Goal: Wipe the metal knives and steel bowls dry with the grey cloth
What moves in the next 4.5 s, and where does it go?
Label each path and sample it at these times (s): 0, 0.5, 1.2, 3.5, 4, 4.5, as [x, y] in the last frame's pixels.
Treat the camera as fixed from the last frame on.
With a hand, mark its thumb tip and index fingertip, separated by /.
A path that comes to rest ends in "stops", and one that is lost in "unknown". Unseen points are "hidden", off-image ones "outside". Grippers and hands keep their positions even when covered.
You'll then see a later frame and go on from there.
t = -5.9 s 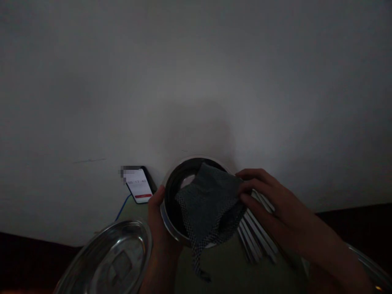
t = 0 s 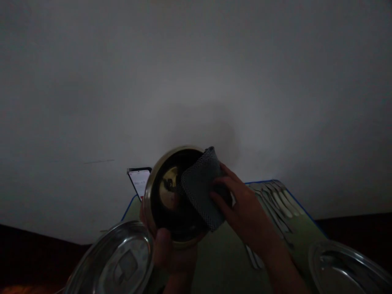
round steel bowl: hidden [212, 205] [194, 202] [204, 206] [214, 222] [192, 188]
grey cloth: [205, 188] [224, 189] [207, 191] [218, 189] [229, 180] [208, 190]
right hand: [213, 192]/[210, 183] [218, 180]/[229, 171] [209, 180]/[213, 172] [212, 183]/[219, 200] [225, 185]/[229, 184] [206, 186]/[210, 201]

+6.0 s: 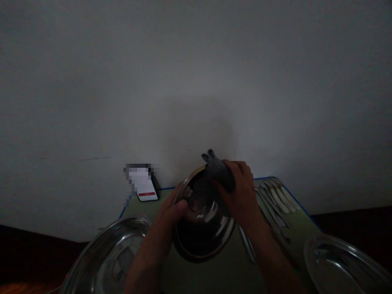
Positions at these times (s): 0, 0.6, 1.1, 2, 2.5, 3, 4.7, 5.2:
round steel bowl: [205, 214] [204, 217] [194, 197] [204, 217] [201, 201] [216, 213] [217, 202] [208, 193]
grey cloth: [214, 176] [214, 180] [213, 180] [221, 173] [213, 175] [210, 187] [216, 179] [203, 180]
left hand: [186, 199]/[196, 178] [182, 208]/[195, 179] [177, 196]/[181, 170] unknown
right hand: [216, 178]/[221, 162] [218, 182]/[219, 179] [214, 181]/[220, 179] [218, 179]/[229, 182] [220, 180]/[221, 173] [200, 201]/[191, 193] [201, 195]/[202, 175] [192, 206]/[180, 189]

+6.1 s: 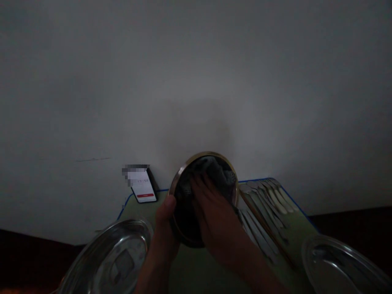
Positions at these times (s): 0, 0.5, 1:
round steel bowl: [203, 199] [194, 195] [187, 190]
grey cloth: [205, 184] [193, 204] [189, 205]
left hand: [175, 188]/[184, 182] [161, 185]/[169, 186] [157, 185]/[169, 190]
right hand: [197, 206]/[188, 179] [189, 236]/[167, 212] [186, 238]/[166, 213]

